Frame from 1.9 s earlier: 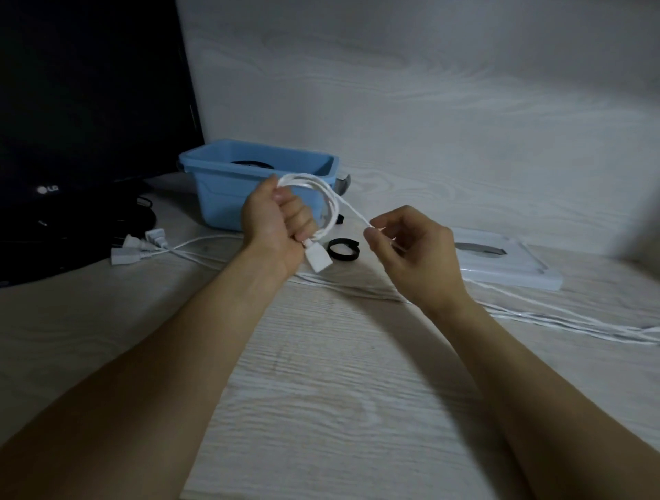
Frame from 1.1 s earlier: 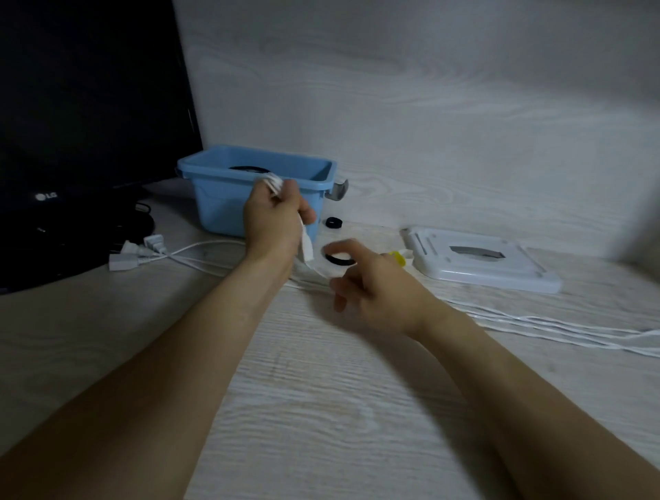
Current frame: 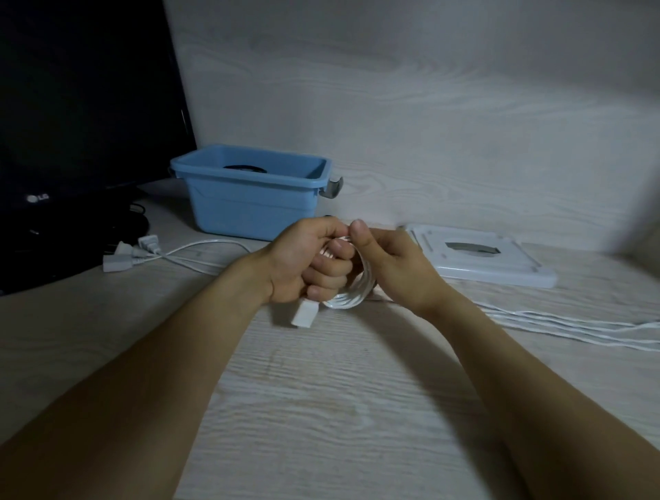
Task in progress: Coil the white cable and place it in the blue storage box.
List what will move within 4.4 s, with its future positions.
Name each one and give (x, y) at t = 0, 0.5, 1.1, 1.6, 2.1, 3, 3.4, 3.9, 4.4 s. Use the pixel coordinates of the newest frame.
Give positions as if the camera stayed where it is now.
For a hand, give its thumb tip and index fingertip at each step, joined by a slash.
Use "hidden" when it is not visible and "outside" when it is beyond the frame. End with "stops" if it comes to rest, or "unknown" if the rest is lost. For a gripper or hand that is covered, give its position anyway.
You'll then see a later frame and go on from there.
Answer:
white extension cable: (353, 287) (355, 241) (290, 224) (309, 203) (349, 270) (296, 196) (286, 215) (342, 213) (361, 259)
left hand: (351, 233)/(331, 248) (349, 216)/(336, 232) (238, 178)/(258, 194) (321, 204)/(328, 221) (356, 218)/(330, 251) (244, 180)/(254, 208) (262, 185)/(270, 192) (356, 227)/(354, 233) (376, 224)/(350, 280)
right hand: (353, 223)/(345, 260) (366, 210)/(355, 243) (355, 255)/(359, 255) (325, 261)/(327, 260) (348, 227)/(362, 225) (366, 229)/(372, 247) (338, 275)/(329, 276) (336, 259)/(336, 260) (336, 259)/(354, 251)

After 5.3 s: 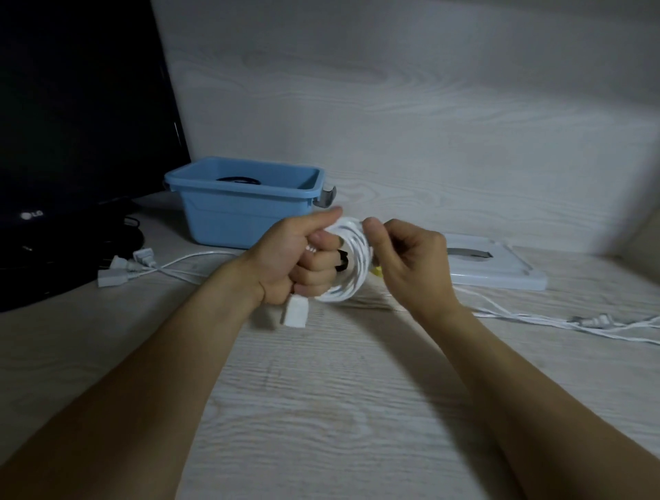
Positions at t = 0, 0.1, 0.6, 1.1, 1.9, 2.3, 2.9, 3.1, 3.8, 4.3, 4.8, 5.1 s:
white extension cable: (354, 258) (345, 235) (308, 222) (274, 203) (344, 276) (347, 249) (320, 220) (311, 236) (301, 225) (344, 257) (336, 273) (357, 276)
left hand: (340, 211)/(310, 240) (321, 195)/(297, 229) (266, 181)/(280, 204) (293, 204)/(290, 191) (356, 236)/(333, 273) (330, 204)/(316, 241) (276, 187)/(274, 223) (289, 196)/(285, 207) (306, 199)/(300, 193) (339, 209)/(327, 276) (350, 217)/(366, 253) (365, 259)/(369, 274)
right hand: (371, 217)/(374, 255) (377, 218)/(381, 241) (345, 266)/(333, 243) (321, 276)/(322, 273) (334, 253)/(357, 237) (387, 222)/(391, 242) (370, 241)/(373, 245) (354, 257)/(351, 252) (319, 269)/(326, 253) (320, 257)/(328, 243) (352, 228)/(355, 237) (389, 218)/(377, 242)

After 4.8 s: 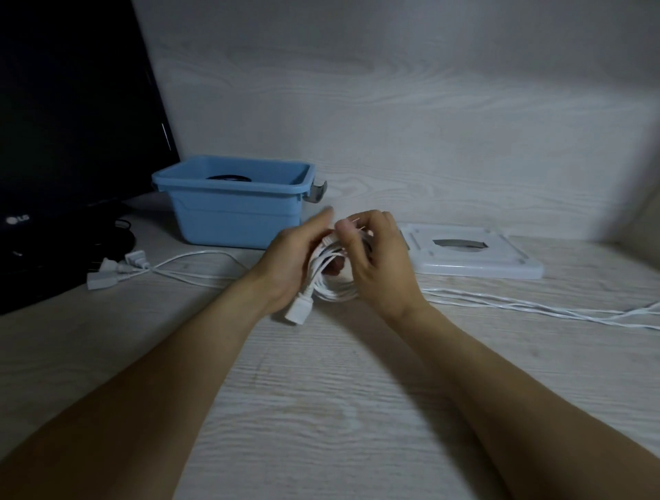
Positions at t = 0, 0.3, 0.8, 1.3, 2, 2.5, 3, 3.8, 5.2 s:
white extension cable: (325, 268) (347, 270) (351, 268) (338, 258) (326, 269) (293, 254) (298, 261) (309, 251) (341, 262)
small black cable strap: (317, 225) (317, 225) (317, 225) (317, 225) (317, 225) (317, 225) (326, 226) (338, 274) (360, 307)
left hand: (337, 210)/(356, 247) (354, 253)/(358, 268) (349, 232)/(348, 250) (333, 223)/(344, 249) (312, 241)/(302, 252) (267, 225)/(267, 240) (264, 232)/(284, 250) (327, 239)/(330, 274) (342, 276)/(349, 260)
right hand: (340, 222)/(343, 231) (377, 211)/(367, 235) (371, 215)/(361, 238) (345, 230)/(326, 249) (353, 244)/(349, 253) (343, 235)/(327, 227) (325, 235)/(319, 234) (343, 280)/(327, 267) (340, 281)/(347, 294)

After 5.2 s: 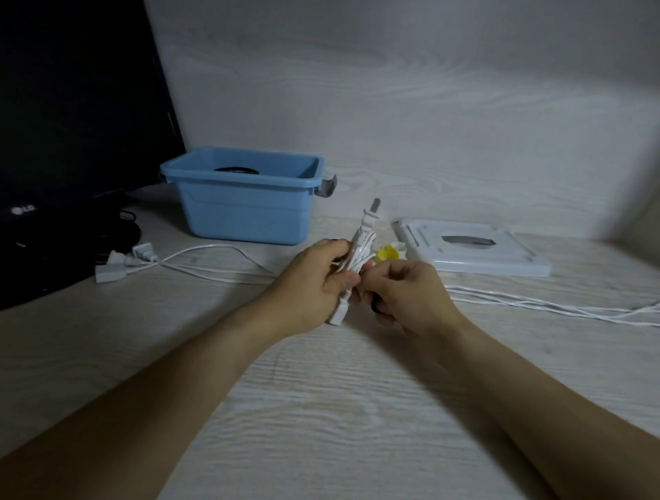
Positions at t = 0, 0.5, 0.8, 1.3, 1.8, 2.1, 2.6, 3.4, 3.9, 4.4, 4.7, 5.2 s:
white extension cable: (357, 258) (349, 260) (347, 264) (346, 262) (337, 258) (333, 286) (333, 285) (352, 306) (358, 299) (364, 298) (367, 303) (364, 285)
small black cable strap: (375, 303) (358, 298) (365, 308) (365, 291) (363, 280) (367, 268) (349, 268) (363, 261) (367, 249) (373, 252) (370, 247) (358, 262)
left hand: (359, 272)/(365, 256) (347, 271)/(362, 257) (349, 280)/(361, 258) (347, 265)/(353, 262) (341, 256)/(351, 264) (344, 264)/(357, 268) (343, 258)/(356, 269) (348, 280)/(344, 299) (357, 277)/(359, 264) (363, 289)/(359, 267) (363, 284)/(366, 268) (336, 264)/(346, 254)
right hand: (355, 277)/(364, 291) (351, 278)/(342, 280) (351, 283)/(332, 274) (350, 282)/(365, 273) (352, 298)/(348, 277) (359, 272)/(348, 263) (344, 287)/(356, 278) (356, 269)/(362, 273) (365, 253)/(370, 262) (372, 248)/(380, 263) (370, 244)/(371, 258) (362, 259)/(356, 261)

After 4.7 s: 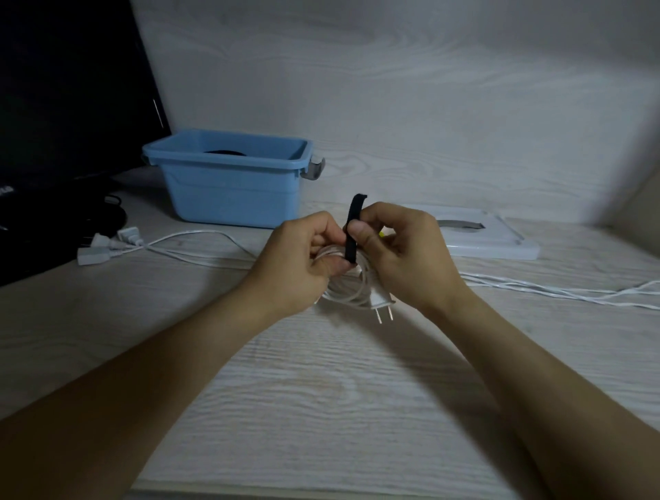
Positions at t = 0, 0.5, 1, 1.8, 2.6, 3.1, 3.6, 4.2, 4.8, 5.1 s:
white extension cable: (349, 282) (347, 265) (358, 265) (323, 266) (315, 290) (330, 286) (326, 287) (319, 278) (322, 281) (325, 268)
small black cable strap: (353, 227) (342, 243) (349, 245) (307, 245) (321, 251) (330, 246) (328, 248) (320, 235) (319, 249) (321, 242)
left hand: (346, 264)/(347, 247) (319, 244)/(328, 234) (332, 241)/(350, 232) (306, 239)/(315, 229) (315, 257)/(323, 250) (324, 252)/(343, 240) (346, 261)/(343, 259) (330, 249)/(328, 249) (322, 235)/(321, 253) (327, 229)/(335, 237)
right hand: (352, 223)/(353, 237) (345, 240)/(339, 242) (347, 244)/(340, 248) (295, 265)/(303, 247) (320, 265)/(323, 272) (338, 248)/(333, 262) (335, 245)/(319, 254) (333, 253)/(302, 240) (330, 255)/(332, 241) (334, 242)/(336, 229)

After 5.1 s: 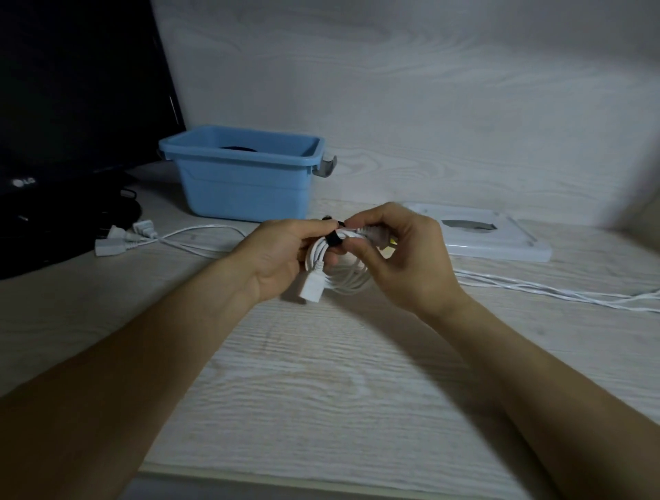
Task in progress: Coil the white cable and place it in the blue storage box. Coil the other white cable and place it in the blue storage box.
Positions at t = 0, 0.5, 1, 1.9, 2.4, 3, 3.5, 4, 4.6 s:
white extension cable: (337, 264) (342, 270) (335, 278) (291, 85) (295, 153) (278, 148) stops
small black cable strap: (333, 238) (344, 243) (334, 250) (282, 100) (289, 123) (297, 152) stops
white extension cable: (480, 281) (480, 281) (480, 281) (480, 281) (480, 281) (480, 281) (337, 247) (349, 216) (366, 140)
left hand: (339, 226)/(347, 233) (344, 226)/(349, 245) (337, 237)/(345, 271) (293, 95)/(288, 99) (295, 152)/(282, 159) (309, 207)/(335, 214) (328, 256)/(325, 258) (306, 224)/(262, 242) (298, 158)/(307, 159)
right hand: (346, 239)/(348, 226) (358, 237)/(357, 230) (347, 236)/(344, 232) (380, 229)/(391, 195) (377, 230)/(384, 206) (352, 260)/(349, 247) (358, 255)/(355, 255) (394, 210)/(418, 239) (394, 205)/(385, 224)

